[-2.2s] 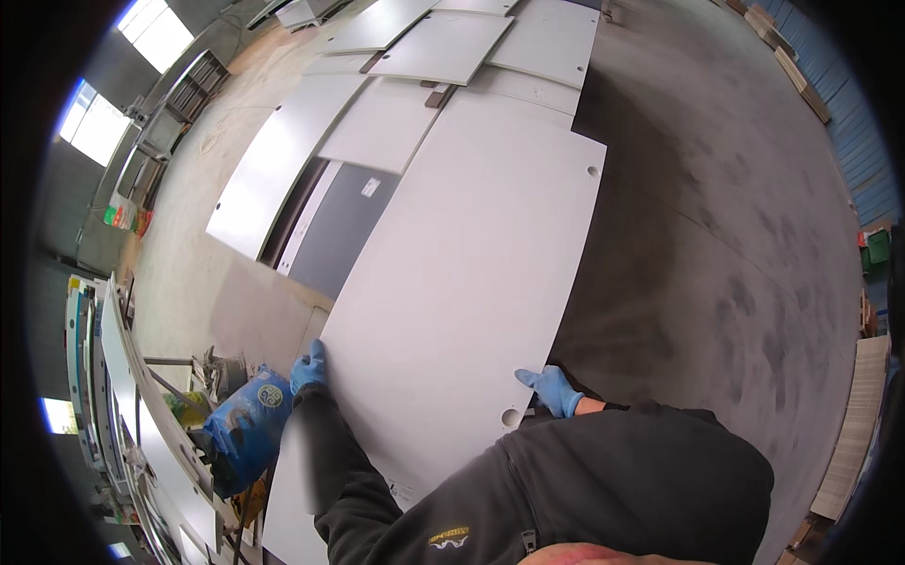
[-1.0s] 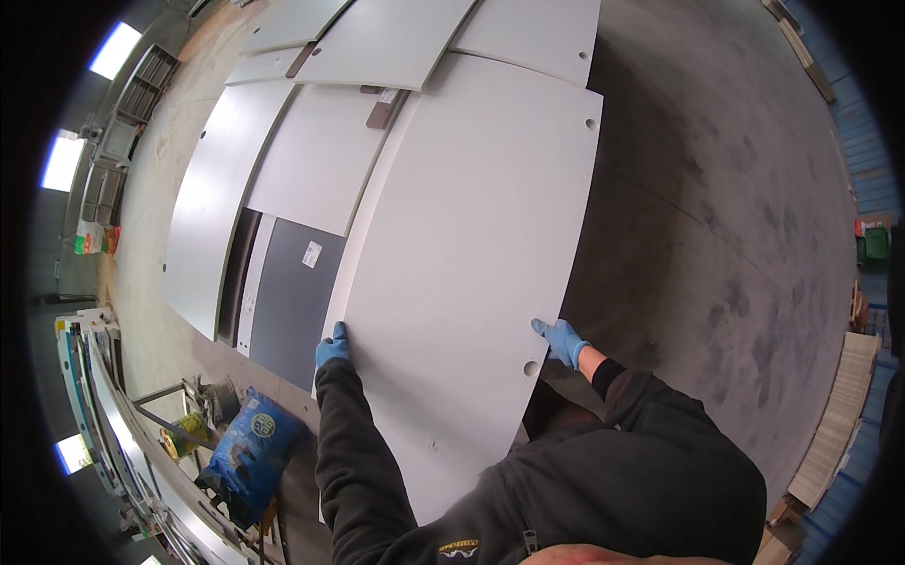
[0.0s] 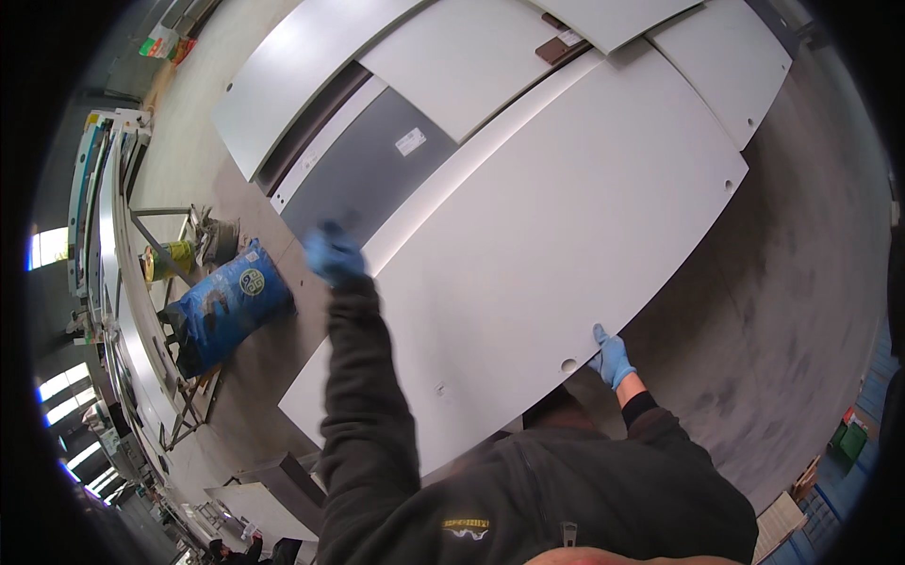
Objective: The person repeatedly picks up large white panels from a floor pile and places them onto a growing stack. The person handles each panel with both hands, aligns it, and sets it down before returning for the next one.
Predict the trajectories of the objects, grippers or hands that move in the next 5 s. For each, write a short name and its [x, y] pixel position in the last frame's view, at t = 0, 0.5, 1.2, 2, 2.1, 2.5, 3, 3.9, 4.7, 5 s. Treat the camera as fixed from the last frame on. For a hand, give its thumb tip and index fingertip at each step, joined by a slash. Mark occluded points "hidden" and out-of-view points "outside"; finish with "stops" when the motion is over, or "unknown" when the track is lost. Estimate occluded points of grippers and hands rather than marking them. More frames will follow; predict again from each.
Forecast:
large white panel with three round holes: [502, 290] [505, 290] [510, 277] [505, 274] [505, 275] [510, 274] [521, 259] [537, 225] [569, 212] [586, 214]
left hand: [327, 216]/[331, 217] [326, 432]/[334, 435] [338, 443]/[352, 444] [319, 445]/[333, 446] [315, 449]/[330, 450] [318, 460]/[332, 459] [334, 446]/[349, 446] [340, 416]/[355, 418] [352, 397]/[364, 402] [387, 365]/[395, 371]
right hand: [595, 325]/[582, 326] [593, 327]/[588, 327] [593, 324]/[593, 330] [585, 325]/[583, 334] [586, 326]/[583, 335] [597, 323]/[594, 330] [605, 302]/[606, 313] [627, 269]/[628, 282] [661, 266]/[678, 273] [674, 271]/[687, 275]

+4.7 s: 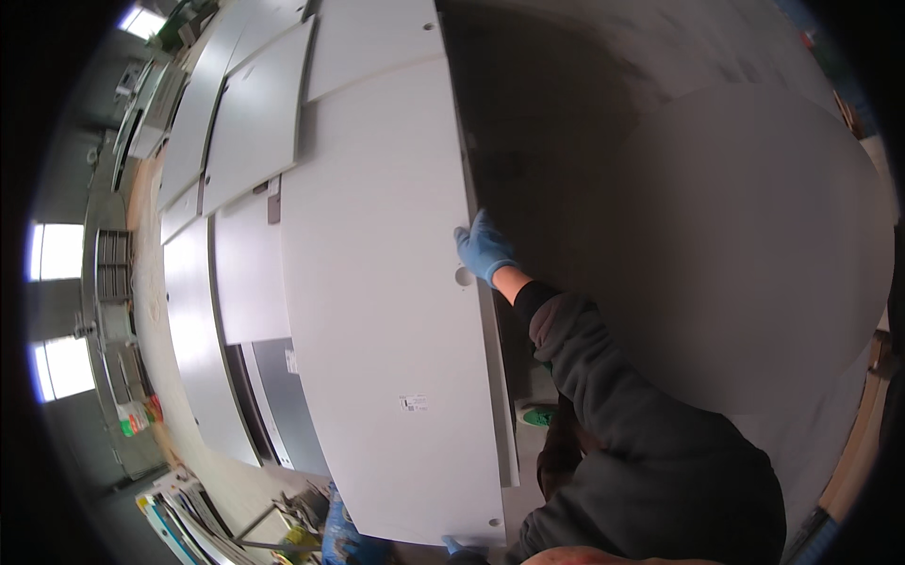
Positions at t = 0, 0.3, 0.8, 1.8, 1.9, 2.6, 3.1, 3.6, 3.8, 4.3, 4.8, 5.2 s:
large white panel with three round holes: [385, 280] [385, 270] [385, 241] [392, 208] [391, 200] [381, 194] [386, 186] [388, 183] [387, 186] [378, 232] [393, 322] [398, 337]
left hand: [436, 512]/[454, 507] [424, 474]/[443, 471] [423, 438]/[444, 437] [428, 433]/[451, 433] [432, 436]/[455, 435] [434, 446]/[462, 443] [438, 466]/[467, 461] [440, 472]/[469, 466] [440, 484]/[471, 477] [443, 486]/[467, 474] [446, 476]/[465, 472] [449, 475]/[467, 473]
right hand: [458, 227]/[486, 205] [465, 217]/[484, 201] [466, 184]/[479, 177] [470, 148]/[481, 144] [474, 141]/[486, 139] [452, 137]/[462, 134] [456, 131]/[466, 128] [458, 126]/[466, 123] [455, 126]/[464, 121] [470, 234]/[493, 207] [490, 341]/[503, 333] [487, 385]/[499, 363]

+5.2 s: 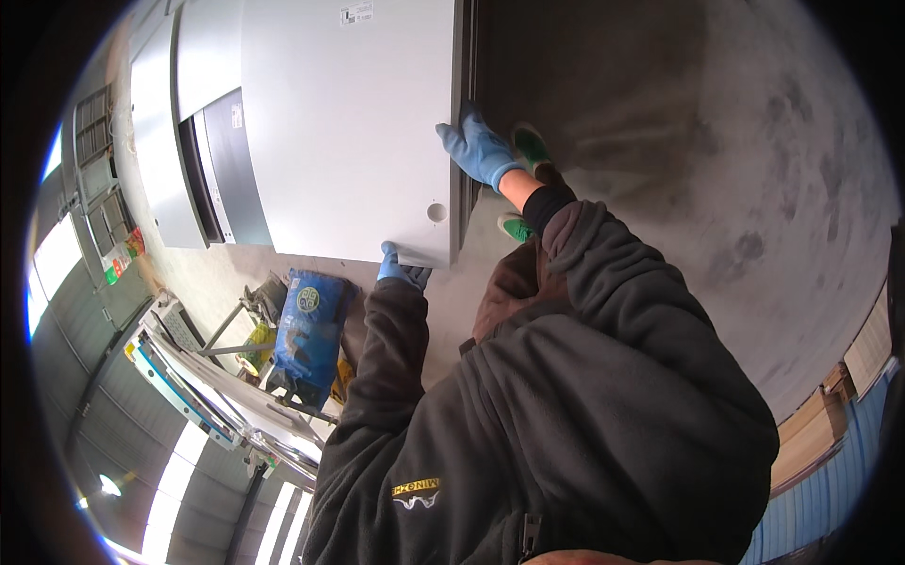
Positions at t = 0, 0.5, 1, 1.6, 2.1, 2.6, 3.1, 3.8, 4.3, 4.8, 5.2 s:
large white panel with three round holes: [348, 71] [354, 74] [356, 59] [347, 33] [336, 26] [344, 50] [375, 46] outside [334, 16] [334, 17] [353, 21]
left hand: [384, 239]/[407, 243] [352, 231]/[344, 250] [283, 203]/[266, 217] [280, 202]/[263, 214] [347, 192]/[312, 189] [329, 236]/[350, 227] [404, 231]/[408, 219] [498, 222]/[510, 200] [460, 232]/[468, 220] [467, 225]/[462, 224] [430, 217]/[415, 213]
right hand: [439, 127]/[461, 110] [443, 158]/[467, 150] [449, 209]/[465, 209] [448, 212]/[467, 204] [440, 252]/[469, 216] [450, 263]/[457, 248] [466, 254]/[483, 254] [374, 237]/[337, 211] [371, 235]/[339, 218] [371, 235]/[340, 217] [359, 238]/[336, 205]

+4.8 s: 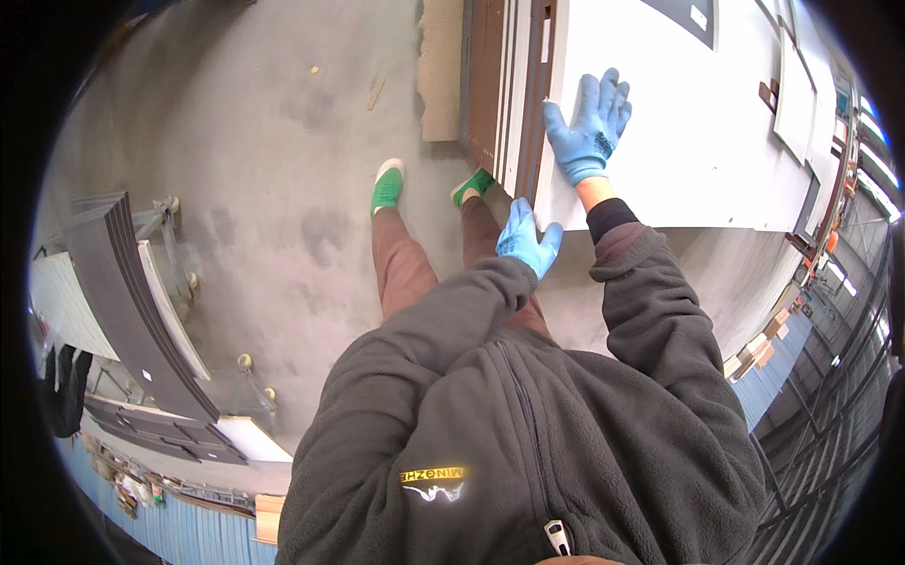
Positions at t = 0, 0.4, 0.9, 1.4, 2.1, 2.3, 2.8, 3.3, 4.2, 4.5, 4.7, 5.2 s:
large white panel with three round holes: [693, 113] [689, 130] [720, 124] stops
left hand: [556, 227]/[519, 199] [543, 173]/[530, 143] [532, 136]/[499, 112] [719, 202]/[736, 186] [737, 197]/[752, 184] [737, 197]/[750, 182] [735, 198]/[747, 183] [736, 202]/[747, 189] [735, 205]/[748, 193] [737, 204]/[749, 192] [736, 200]/[749, 190] [747, 207]/[767, 199]
right hand: [547, 107]/[585, 79] [592, 126]/[622, 102] [653, 283]/[653, 278] [690, 264]/[682, 259] [728, 237]/[719, 233] [747, 229]/[741, 224] [773, 211]/[764, 211] [769, 204]/[761, 205] [763, 198]/[768, 205] [763, 203]/[766, 206] [748, 217]/[748, 218] [699, 271]/[691, 271]

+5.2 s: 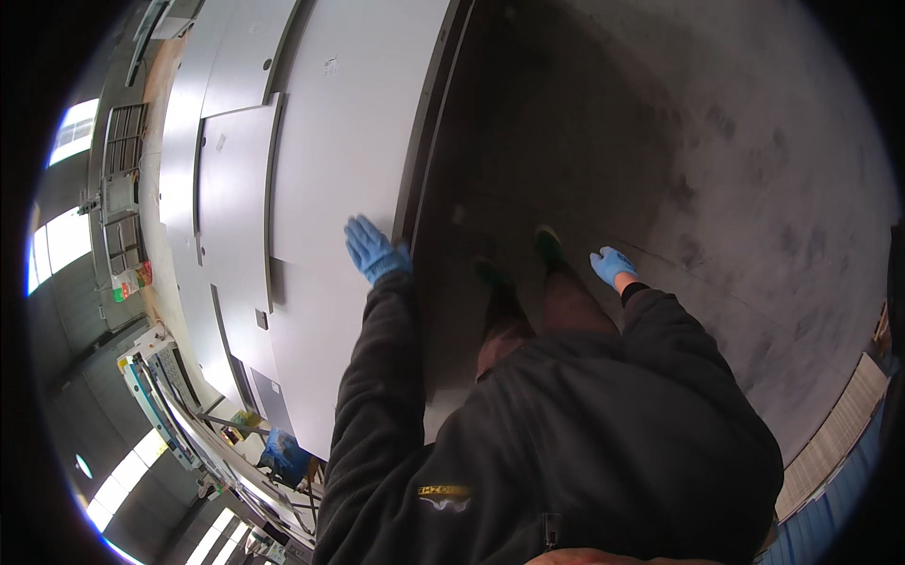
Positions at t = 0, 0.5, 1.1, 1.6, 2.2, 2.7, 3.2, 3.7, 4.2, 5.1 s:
left hand: [402, 239]/[360, 216] [419, 161]/[371, 138] [441, 194]/[405, 170] [486, 416]/[477, 416] [517, 427]/[515, 424] [516, 412]/[517, 411] [512, 432]/[514, 428] [493, 471]/[497, 468] [434, 484]/[436, 479] [391, 499]/[394, 497]
right hand: [589, 254]/[601, 251] [582, 265]/[589, 264] [584, 238]/[593, 234] [510, 257]/[515, 239] [388, 318]/[360, 319] [394, 319]/[362, 316] [382, 354]/[362, 353] [385, 333]/[365, 332] [371, 418]/[362, 404] [368, 458]/[349, 443]

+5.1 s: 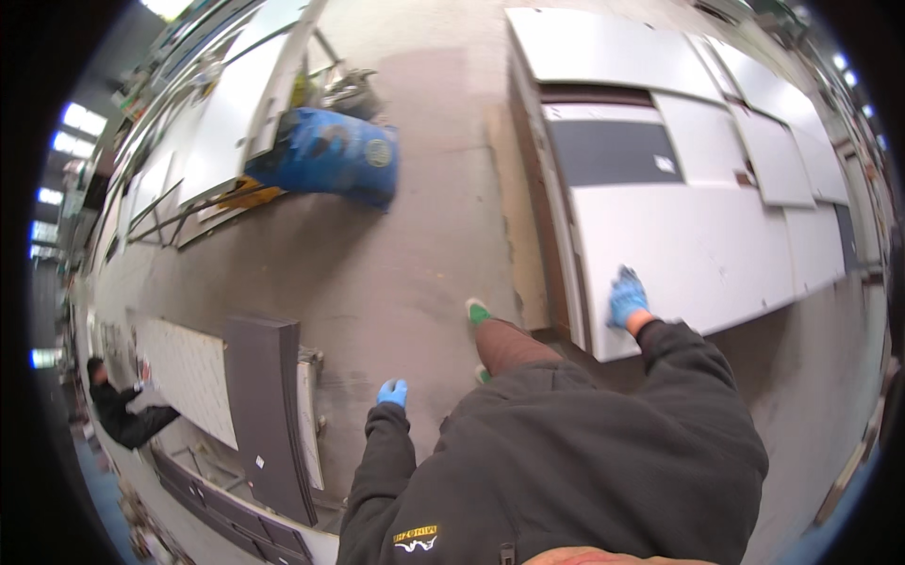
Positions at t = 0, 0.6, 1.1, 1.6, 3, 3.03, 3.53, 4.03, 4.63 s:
left hand: [404, 380]/[398, 380] [350, 260]/[349, 262] [339, 166]/[340, 167] [382, 114]/[385, 117] [383, 76]/[381, 84] [379, 79]/[377, 87] [369, 83]/[369, 90] [368, 46]/[370, 50] [424, 26]/[426, 29]
right hand: [608, 322]/[617, 284] [533, 239]/[548, 239] [441, 213]/[455, 227] [470, 161]/[481, 177] [491, 107]/[496, 117] [492, 108]/[497, 118] [479, 93]/[489, 102] [448, 65]/[456, 76] [494, 73]/[501, 88]

